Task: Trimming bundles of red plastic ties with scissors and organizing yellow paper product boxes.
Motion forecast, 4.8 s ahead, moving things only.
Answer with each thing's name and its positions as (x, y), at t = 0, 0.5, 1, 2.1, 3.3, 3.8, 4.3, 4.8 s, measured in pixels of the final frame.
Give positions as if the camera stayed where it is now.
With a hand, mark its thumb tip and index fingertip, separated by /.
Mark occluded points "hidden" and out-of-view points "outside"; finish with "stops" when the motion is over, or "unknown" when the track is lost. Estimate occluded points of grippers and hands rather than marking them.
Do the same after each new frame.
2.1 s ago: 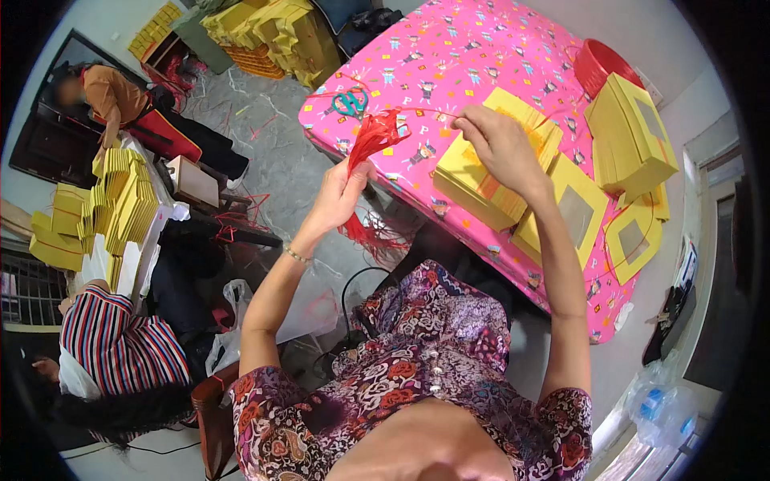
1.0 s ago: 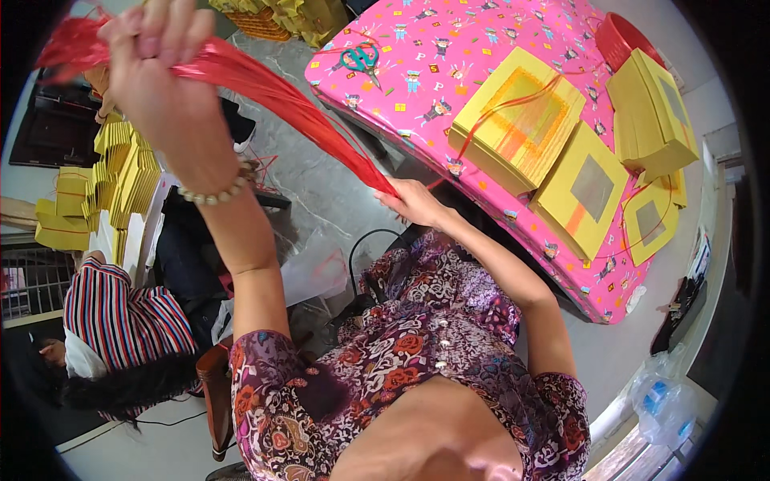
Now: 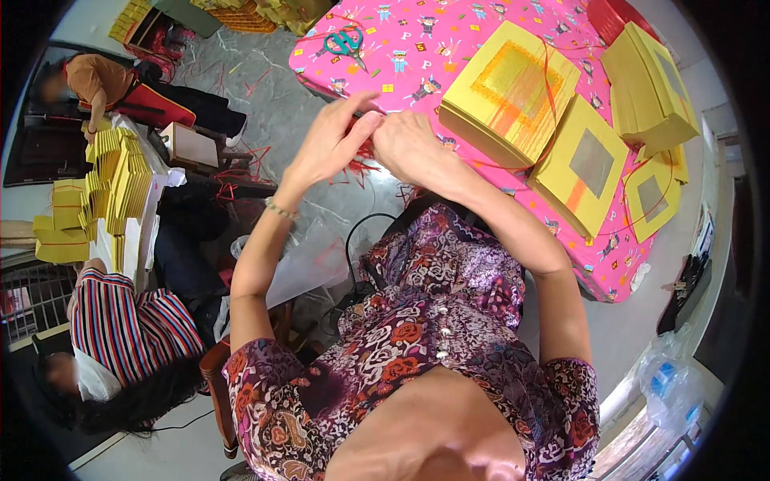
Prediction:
bundle of red plastic ties: (365, 138) (323, 113) (356, 143) (397, 153) (422, 135) (400, 80) (351, 89) (268, 142)
left hand: (374, 121)/(374, 95) (210, 88)/(224, 105) (327, 92)/(342, 87) (351, 120)/(356, 93) (435, 148)/(437, 136) (418, 80)/(425, 80) (350, 59)/(362, 61) (90, 90)/(130, 100)
right hand: (379, 134)/(380, 130) (394, 153)/(404, 147) (381, 144)/(387, 139) (427, 160)/(433, 151) (440, 144)/(440, 127) (443, 62)/(433, 51) (362, 116)/(367, 75) (374, 188)/(377, 177)

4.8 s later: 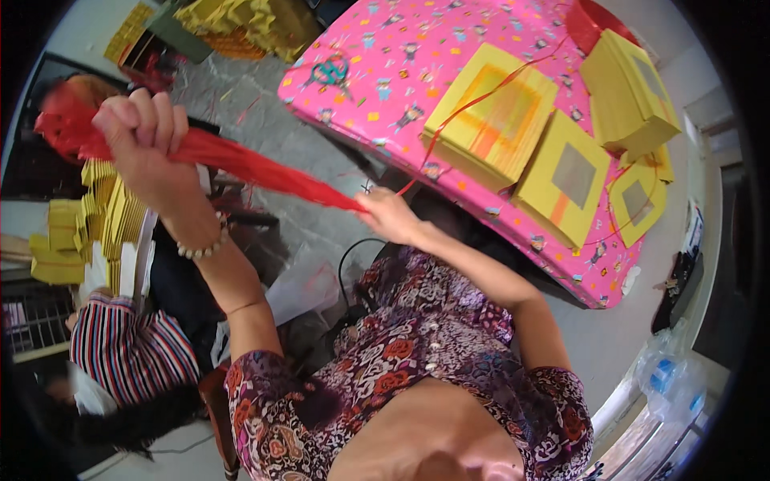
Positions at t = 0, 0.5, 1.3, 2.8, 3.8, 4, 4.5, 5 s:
bundle of red plastic ties: (259, 171) (296, 173) (314, 160) (385, 209) (393, 198) (399, 194) (370, 135) (340, 142)
left hand: (95, 114)/(132, 127) (362, 187)/(355, 164) (215, 146)/(217, 162) (375, 171)/(372, 190) (414, 213)/(423, 164) (405, 202)/(412, 176) (377, 141)/(391, 142) (347, 123)/(358, 112)
right hand: (360, 214)/(363, 204) (363, 206)/(374, 203) (407, 193)/(413, 184) (396, 194)/(397, 186) (415, 193)/(416, 181) (421, 196)/(422, 177) (424, 118)/(416, 108) (364, 152)/(372, 103)

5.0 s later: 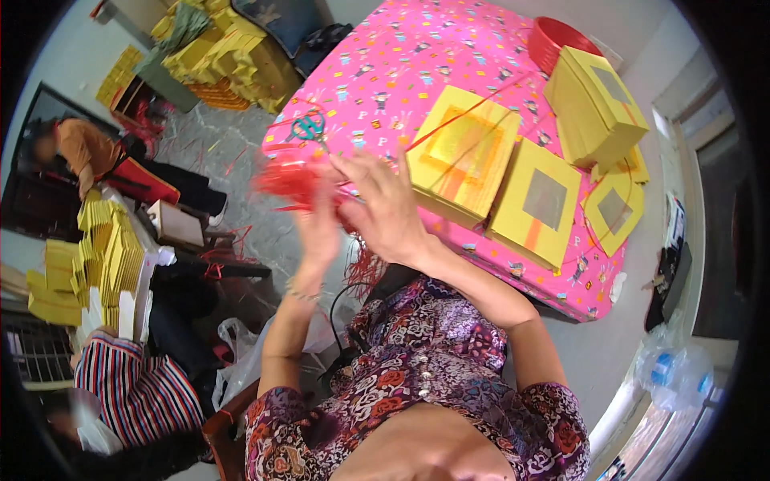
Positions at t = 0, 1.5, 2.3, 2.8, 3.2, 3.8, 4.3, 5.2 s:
bundle of red plastic ties: (319, 198) (324, 237) (332, 243) (337, 253) (329, 223) (369, 250) (373, 243) (377, 189)
left hand: (324, 180)/(333, 169) (373, 248)/(362, 226) (252, 199)/(259, 195) (317, 232)/(314, 242) (214, 217)/(218, 234) (354, 234)/(348, 246) (376, 235)/(372, 198) (393, 197)/(398, 195)
right hand: (341, 205)/(344, 160) (361, 252)/(363, 248) (394, 250)/(395, 243) (355, 258)/(362, 245) (412, 239)/(423, 229) (387, 252)/(393, 242) (405, 239)/(407, 231) (393, 172)/(381, 161)

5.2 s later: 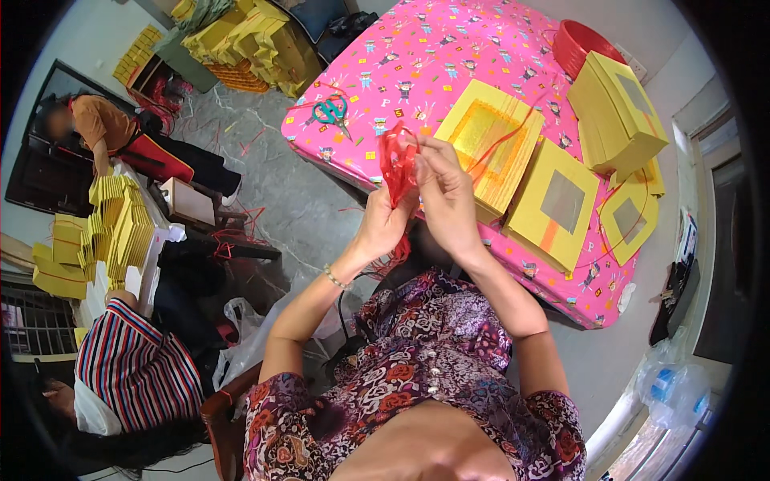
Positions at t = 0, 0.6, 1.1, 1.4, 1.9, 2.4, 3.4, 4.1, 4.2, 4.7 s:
bundle of red plastic ties: (397, 178) (325, 209) (298, 256) (256, 308) (264, 239) (259, 232) (341, 245) (355, 244) (355, 247) (360, 227)
left hand: (412, 188)/(417, 186) (295, 170)/(323, 201) (149, 251)/(204, 270) (65, 327)/(109, 342) (60, 231)/(78, 256) (110, 191)/(135, 219) (335, 254)/(338, 228) (352, 276)/(350, 195) (366, 262)/(368, 216) (277, 225)/(286, 209)
right hand: (415, 161)/(403, 150) (348, 261)/(361, 187) (355, 249)/(348, 225) (346, 303)/(333, 289) (401, 259)/(404, 249) (387, 226)/(385, 220) (359, 245)/(361, 232) (388, 245)/(387, 234) (376, 245)/(375, 233) (445, 250)/(450, 237)

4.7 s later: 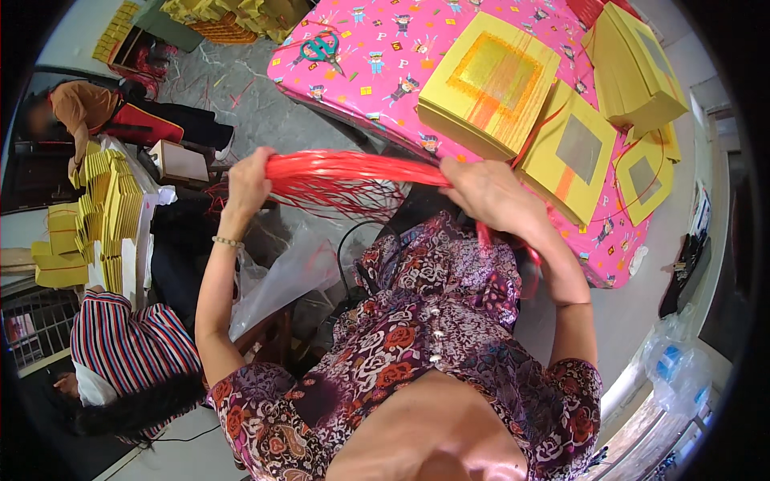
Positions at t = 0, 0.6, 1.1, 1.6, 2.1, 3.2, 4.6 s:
bundle of red plastic ties: (355, 167) (392, 191) (402, 178) (408, 192) (368, 131) (263, 207) (272, 194)
left hand: (264, 172)/(272, 153) (415, 209)/(422, 159) (383, 203)/(373, 215) (423, 222)/(433, 175) (375, 143)/(385, 156) (72, 186)/(104, 206) (178, 121)/(182, 121)
right hand: (452, 192)/(457, 178) (411, 193)/(412, 177) (454, 174)/(456, 160) (455, 183)/(452, 171) (461, 114)/(467, 108) (330, 245)/(326, 188) (402, 179)/(402, 170)

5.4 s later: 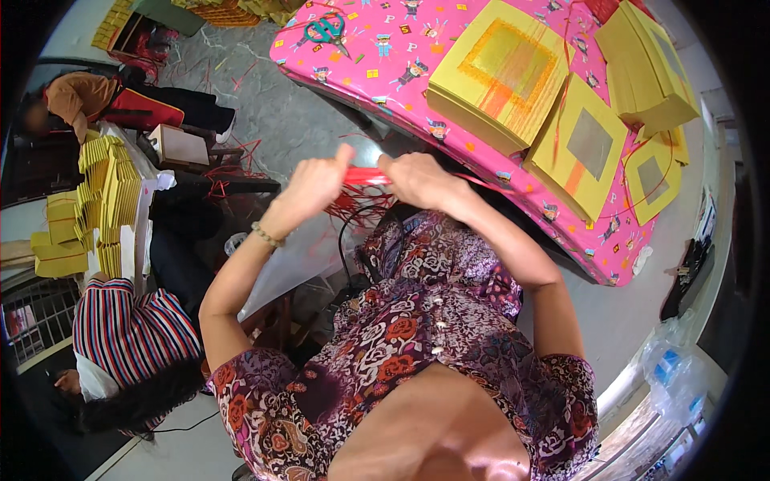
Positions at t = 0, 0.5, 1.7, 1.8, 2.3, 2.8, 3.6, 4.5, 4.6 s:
bundle of red plastic ties: (365, 177) (376, 164) (427, 176) (429, 189) (408, 166) (401, 168) (337, 85) (261, 172) (261, 176)
left hand: (334, 177)/(342, 157) (332, 197)/(332, 131) (434, 187)/(429, 179) (426, 199)/(422, 189) (368, 195)/(367, 169) (416, 174)/(419, 178) (347, 92)/(352, 76) (124, 152)/(180, 159) (118, 156)/(176, 163)
right hand: (393, 179)/(391, 170) (424, 165)/(426, 159) (450, 175)/(456, 166) (455, 197)/(461, 185) (470, 168)/(470, 157) (434, 168)/(432, 155) (353, 52)/(339, 69) (324, 145)/(312, 133) (323, 147)/(306, 143)

